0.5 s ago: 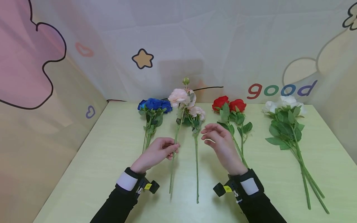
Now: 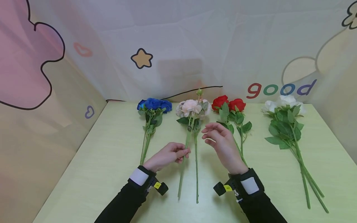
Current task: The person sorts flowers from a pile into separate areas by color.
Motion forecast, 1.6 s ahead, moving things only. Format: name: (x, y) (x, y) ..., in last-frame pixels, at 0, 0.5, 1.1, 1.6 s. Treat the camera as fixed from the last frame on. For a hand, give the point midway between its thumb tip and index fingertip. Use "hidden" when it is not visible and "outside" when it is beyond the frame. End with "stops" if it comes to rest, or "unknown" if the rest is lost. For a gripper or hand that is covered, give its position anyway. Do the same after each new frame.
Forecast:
right hand: (208, 128) (208, 128) (206, 138) (197, 150)

